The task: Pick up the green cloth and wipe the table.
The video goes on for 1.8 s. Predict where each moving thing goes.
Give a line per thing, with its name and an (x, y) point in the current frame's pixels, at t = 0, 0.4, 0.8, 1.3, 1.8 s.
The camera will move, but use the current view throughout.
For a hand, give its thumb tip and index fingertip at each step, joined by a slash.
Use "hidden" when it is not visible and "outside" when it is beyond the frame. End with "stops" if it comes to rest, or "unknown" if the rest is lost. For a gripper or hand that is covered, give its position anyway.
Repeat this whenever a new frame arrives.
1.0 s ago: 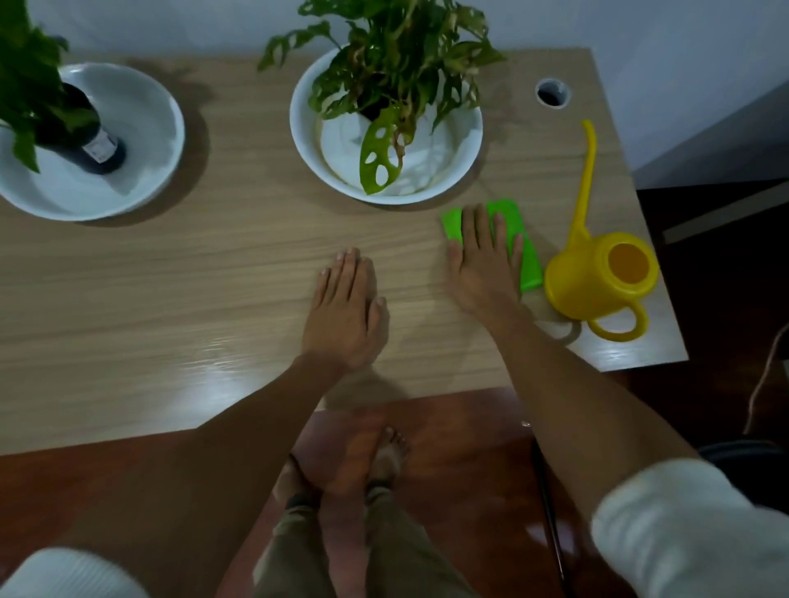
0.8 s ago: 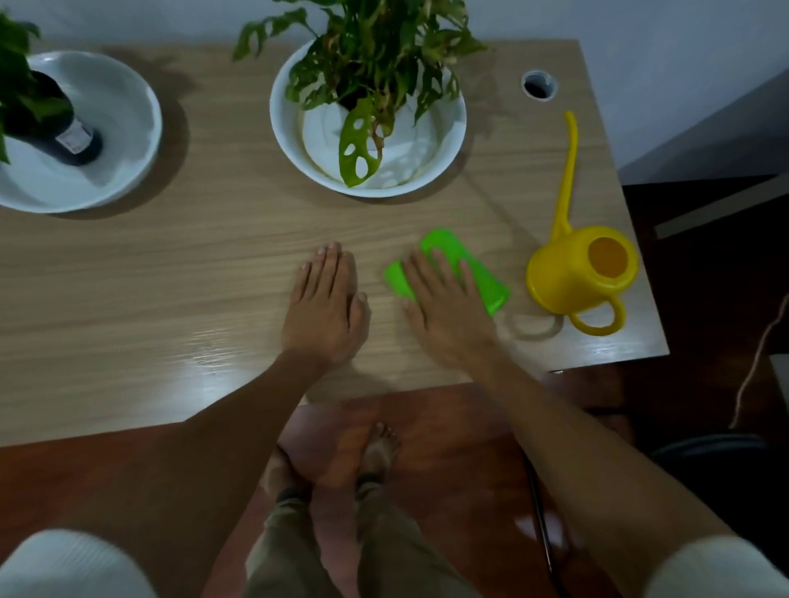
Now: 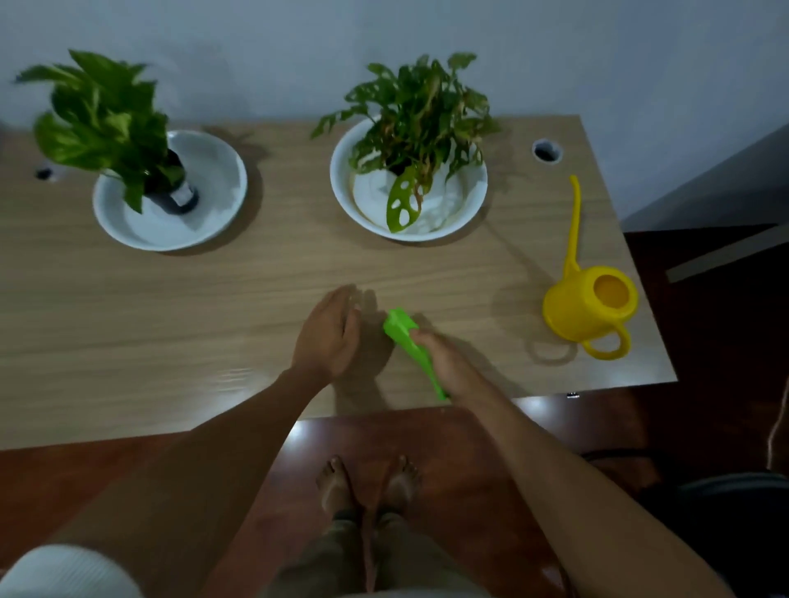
green cloth: (414, 349) (380, 355) (396, 330) (464, 322) (459, 325)
left hand: (353, 309)/(350, 291) (361, 308)/(357, 316) (360, 293)/(362, 299) (428, 297)/(422, 299) (411, 300)/(398, 305)
right hand: (409, 337)/(393, 339) (389, 286)/(359, 313) (420, 315)/(409, 312) (493, 302)/(491, 303) (484, 297)/(492, 290)

